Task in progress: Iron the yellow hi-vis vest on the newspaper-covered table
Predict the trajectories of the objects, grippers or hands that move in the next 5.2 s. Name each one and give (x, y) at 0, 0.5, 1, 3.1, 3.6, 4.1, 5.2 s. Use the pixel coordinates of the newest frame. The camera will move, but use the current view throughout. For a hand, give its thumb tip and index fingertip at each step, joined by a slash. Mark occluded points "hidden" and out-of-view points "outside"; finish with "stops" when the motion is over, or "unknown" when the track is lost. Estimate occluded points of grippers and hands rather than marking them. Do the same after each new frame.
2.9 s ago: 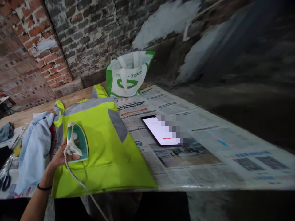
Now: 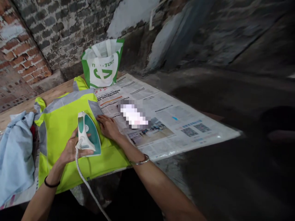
teal and white corded iron: (88, 136) (65, 137) (60, 142) (53, 125) (59, 117) (78, 118) hidden
left hand: (92, 152)/(90, 138) (69, 153)/(66, 140) (63, 157)/(60, 143) (57, 130)/(54, 124) (64, 124)/(60, 115) (80, 129)/(77, 117) unknown
right hand: (100, 123)/(95, 119) (101, 124)/(97, 120) (100, 124)/(97, 121) (105, 129)/(101, 125) (111, 132)/(105, 127) (111, 132)/(105, 127) (105, 135)/(105, 127)

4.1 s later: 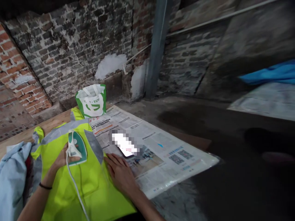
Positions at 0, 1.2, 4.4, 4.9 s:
teal and white corded iron: (76, 149) hidden hidden (46, 181)
right hand: (109, 164)/(103, 158) (103, 167)/(103, 158) (105, 169)/(105, 162) (106, 170)/(106, 162)

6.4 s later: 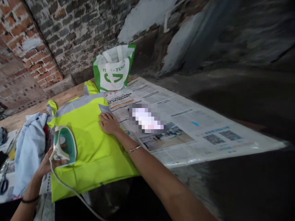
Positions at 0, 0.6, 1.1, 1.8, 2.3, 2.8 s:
teal and white corded iron: (65, 146) (78, 150) (88, 134) (92, 118) (104, 138) (94, 116)
left hand: (66, 162)/(65, 148) (81, 170)/(79, 157) (91, 149)/(89, 136) (97, 130)/(93, 118) (109, 154)/(106, 142) (103, 121)/(96, 111)
right hand: (100, 122)/(99, 116) (101, 122)/(100, 116) (106, 120)/(101, 115) (108, 120)/(101, 116) (108, 118)/(102, 116) (110, 119)/(102, 115)

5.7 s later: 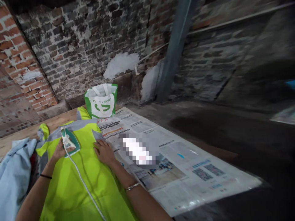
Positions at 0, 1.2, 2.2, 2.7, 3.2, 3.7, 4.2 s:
teal and white corded iron: (70, 142) hidden (86, 152) (88, 155) (88, 155) (78, 169) (70, 151)
right hand: (95, 149)/(92, 144) (97, 150)/(94, 145) (104, 148)/(97, 140) (99, 143)/(97, 140) (81, 152)/(81, 140) (66, 172)/(74, 163) (55, 147)/(65, 143)

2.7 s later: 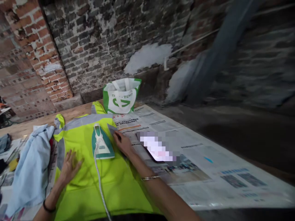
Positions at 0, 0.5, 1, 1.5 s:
teal and white corded iron: (102, 143) (102, 143) (92, 153) (84, 138)
left hand: (81, 162)/(77, 152) (75, 182)/(67, 167) (76, 183)/(67, 168) (77, 184)/(67, 168)
right hand: (115, 134)/(112, 131) (96, 139)/(96, 129) (82, 153)/(89, 148) (72, 132)/(80, 130)

